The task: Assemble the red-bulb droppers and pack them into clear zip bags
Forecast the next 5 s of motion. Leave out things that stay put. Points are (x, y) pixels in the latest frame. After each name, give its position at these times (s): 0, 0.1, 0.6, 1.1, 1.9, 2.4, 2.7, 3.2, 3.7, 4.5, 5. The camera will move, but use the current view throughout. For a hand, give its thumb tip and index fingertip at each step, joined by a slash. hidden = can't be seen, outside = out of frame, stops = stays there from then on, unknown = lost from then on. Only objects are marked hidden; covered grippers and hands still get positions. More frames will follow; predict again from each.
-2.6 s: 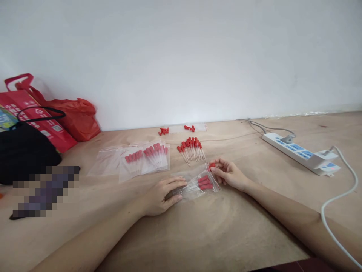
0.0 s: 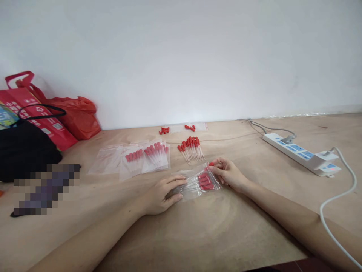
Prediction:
clear zip bag: (198, 184) (198, 184) (197, 182) (194, 189) (140, 165) (137, 161) stops
clear zip bag: (107, 160) (107, 160) (107, 160) (107, 160) (107, 160) (108, 153) (108, 151) (178, 188) (182, 185) (183, 186) (186, 184)
red-bulb dropper: (205, 171) (203, 172) (194, 177) hidden hidden hidden hidden hidden hidden hidden hidden
red-bulb dropper: hidden hidden hidden hidden hidden hidden hidden hidden hidden (204, 150) (217, 153)
left hand: (181, 196)/(189, 184) (181, 196)/(189, 183) (180, 196)/(188, 182) (198, 182)/(196, 161) (137, 151)/(127, 151) unknown
right hand: (208, 167)/(213, 166) (207, 167)/(211, 168) (208, 163)/(209, 169) (205, 176)/(202, 166) (204, 173)/(203, 168) (204, 173)/(203, 169) (205, 172)/(203, 169) (201, 146)/(202, 147) (196, 143)/(199, 146) (202, 144)/(203, 144) (219, 145)/(222, 147)

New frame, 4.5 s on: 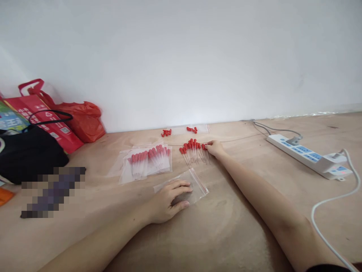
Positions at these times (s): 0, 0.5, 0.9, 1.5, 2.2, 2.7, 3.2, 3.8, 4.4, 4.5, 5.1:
clear zip bag: (184, 190) (187, 188) (191, 188) (189, 187) (195, 186) stops
red-bulb dropper: (206, 152) (219, 156) (220, 165) (203, 183) (203, 190) (205, 196) stops
red-bulb dropper: (204, 153) (204, 153) (204, 153) (204, 153) (204, 153) (204, 153) (204, 153) (226, 156) (209, 178) (204, 187) (204, 188)
left hand: (188, 203)/(194, 193) (191, 202)/(198, 191) (192, 197)/(192, 190) (189, 200)/(195, 186) (182, 206)/(190, 191) (180, 205)/(187, 193) (180, 205)/(187, 199) (181, 206)/(187, 196) (183, 206)/(189, 189) stops
right hand: (204, 146)/(205, 146) (221, 147)/(225, 149) (225, 156)/(229, 156) (210, 180)/(212, 176) (216, 190)/(217, 183) (220, 193)/(214, 192) (206, 149)/(211, 149) (225, 148)/(227, 146) (215, 176)/(216, 172) (213, 184)/(213, 182) (211, 181)/(214, 186)

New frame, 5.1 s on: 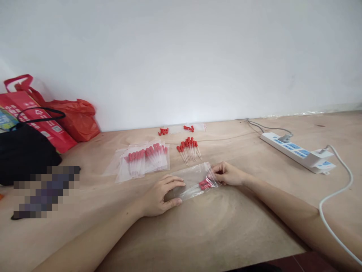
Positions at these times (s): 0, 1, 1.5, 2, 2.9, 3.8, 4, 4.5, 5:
red-bulb dropper: (198, 150) (212, 148) (212, 167) (200, 184) (198, 182) (198, 182) (198, 182) (198, 182) hidden
red-bulb dropper: hidden hidden hidden hidden (198, 149) (203, 148) (213, 151) (212, 164) (199, 177)
right hand: (208, 177)/(210, 182) (209, 146)/(210, 137) (217, 161)/(219, 160) (206, 177)/(207, 184) (202, 152)/(200, 149) (204, 138)/(205, 142) (218, 142)/(219, 142) (220, 155)/(223, 155) (205, 173)/(206, 175)

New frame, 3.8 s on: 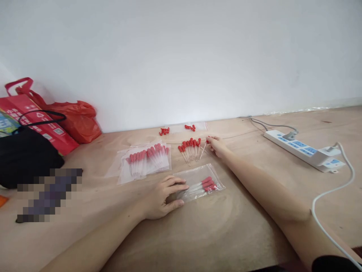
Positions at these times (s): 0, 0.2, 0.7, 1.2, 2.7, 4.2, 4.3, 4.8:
red-bulb dropper: (205, 147) (215, 151) (215, 164) (202, 178) (199, 179) stops
red-bulb dropper: hidden (205, 150) (205, 150) (205, 150) (205, 146) (231, 155) (228, 157) (209, 167)
right hand: (206, 137)/(207, 141) (220, 141)/(221, 141) (223, 154)/(226, 154) (207, 173)/(209, 175) (206, 147)/(207, 147) (232, 146)/(231, 148) (231, 150)/(234, 148) (215, 160)/(218, 159)

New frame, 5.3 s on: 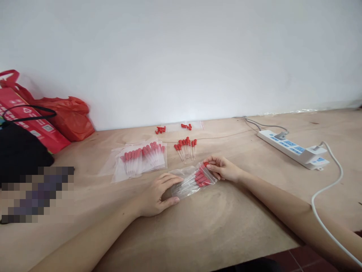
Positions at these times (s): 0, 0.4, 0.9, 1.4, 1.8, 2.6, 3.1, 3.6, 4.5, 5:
red-bulb dropper: (199, 171) (199, 170) (197, 173) (193, 175) (191, 174) (191, 174) (191, 174) (191, 174) hidden hidden
red-bulb dropper: (195, 148) (195, 148) (195, 148) (195, 148) (195, 148) (198, 147) (217, 160) (213, 166) (200, 172) (198, 170)
right hand: (205, 167)/(204, 165) (204, 169)/(206, 166) (201, 169)/(203, 172) (201, 170)/(205, 173) (204, 164)/(206, 167) (201, 136)/(201, 140) (226, 148)/(228, 152) (222, 154)/(224, 158) (204, 175)/(207, 175) (202, 173)/(202, 170)

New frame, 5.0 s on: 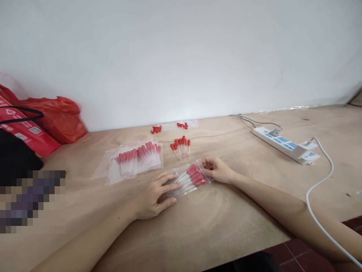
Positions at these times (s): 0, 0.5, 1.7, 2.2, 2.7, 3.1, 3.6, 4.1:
clear zip bag: (189, 179) (189, 179) (139, 155) (128, 164) stops
clear zip bag: (102, 166) (102, 166) (102, 166) (105, 157) (152, 180) (182, 186) (180, 185) (176, 185)
red-bulb dropper: (195, 169) (195, 168) (222, 156) (221, 156) (213, 155) (207, 161) (191, 177) (185, 185)
left hand: (174, 199)/(183, 186) (174, 199)/(182, 182) (142, 147)/(129, 143) (114, 150)/(101, 156) (152, 165)/(150, 164) (180, 192)/(183, 174) (181, 195)/(183, 175) (180, 195)/(183, 177)
right hand: (198, 172)/(199, 169) (202, 162)/(205, 162) (222, 144)/(220, 144) (220, 144)/(219, 145) (219, 144)/(220, 148) (215, 149)/(216, 153) (200, 167)/(202, 167) (196, 183)/(196, 179)

